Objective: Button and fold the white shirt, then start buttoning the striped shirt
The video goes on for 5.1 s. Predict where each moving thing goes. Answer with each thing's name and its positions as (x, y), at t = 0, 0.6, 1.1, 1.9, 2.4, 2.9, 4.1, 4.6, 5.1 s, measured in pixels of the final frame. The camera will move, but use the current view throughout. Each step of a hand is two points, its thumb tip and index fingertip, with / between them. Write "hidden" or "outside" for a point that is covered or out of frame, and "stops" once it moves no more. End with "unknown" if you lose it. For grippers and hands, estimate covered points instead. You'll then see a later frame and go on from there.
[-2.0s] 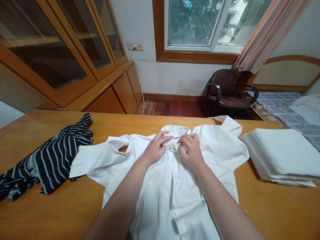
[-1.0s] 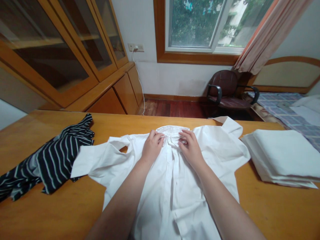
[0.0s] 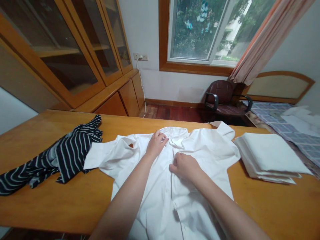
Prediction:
white button-up shirt: (170, 180) (171, 183) (170, 180) (169, 172) (167, 167) (167, 168) (165, 175) stops
left hand: (167, 139)/(167, 140) (167, 137)/(166, 137) (165, 131)/(168, 130) (168, 138)/(169, 131) (168, 136)/(171, 129) (165, 136)/(167, 136) (164, 150)/(165, 148) (166, 150)/(167, 149) (163, 147)/(166, 148)
right hand: (173, 165)/(177, 163) (178, 164)/(179, 166) (177, 149)/(174, 149) (175, 145)/(174, 136) (172, 144)/(174, 133) (175, 138)/(175, 132) (169, 151)/(173, 152) (172, 150)/(173, 153) (166, 155)/(172, 154)

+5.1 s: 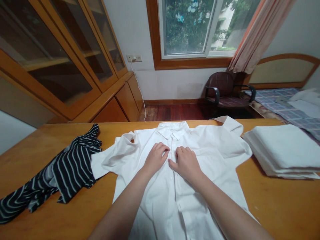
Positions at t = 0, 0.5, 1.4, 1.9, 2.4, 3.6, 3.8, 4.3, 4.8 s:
right hand: (171, 160)/(177, 157) (175, 159)/(177, 158) (179, 152)/(177, 154) (179, 152)/(176, 153) (178, 151)/(175, 151) (176, 153)/(173, 154) stops

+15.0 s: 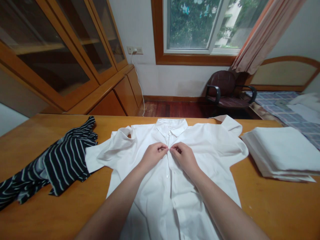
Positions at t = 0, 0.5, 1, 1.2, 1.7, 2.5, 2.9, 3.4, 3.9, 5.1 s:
white button-up shirt: (170, 181) (170, 181) (171, 182) (170, 183) (172, 182) (173, 178) (172, 177) (171, 174) stops
left hand: (168, 150)/(169, 151) (164, 146)/(166, 143) (166, 148)/(167, 138) (166, 148)/(166, 138) (167, 138)/(170, 133) (168, 152)/(168, 142) (168, 148)/(169, 138) unknown
right hand: (172, 149)/(171, 150) (173, 151)/(169, 146) (173, 154)/(170, 144) (173, 157)/(170, 146) (176, 163)/(173, 151) (181, 155)/(178, 144) (188, 149)/(185, 139) (187, 144)/(184, 135) unknown

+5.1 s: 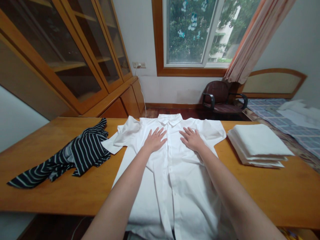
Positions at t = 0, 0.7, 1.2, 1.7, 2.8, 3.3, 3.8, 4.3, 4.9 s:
left hand: (166, 139)/(167, 131) (163, 152)/(166, 152) (170, 152)/(174, 151) (164, 145)/(166, 146) (164, 144)/(165, 145) (165, 148)/(167, 149) (167, 150)/(168, 151) (166, 149)/(168, 151) (166, 148)/(166, 150)
right hand: (181, 139)/(180, 132) (181, 138)/(180, 131) (182, 138)/(180, 131) (182, 138)/(181, 131) (173, 151)/(170, 149) (172, 149)/(170, 153) stops

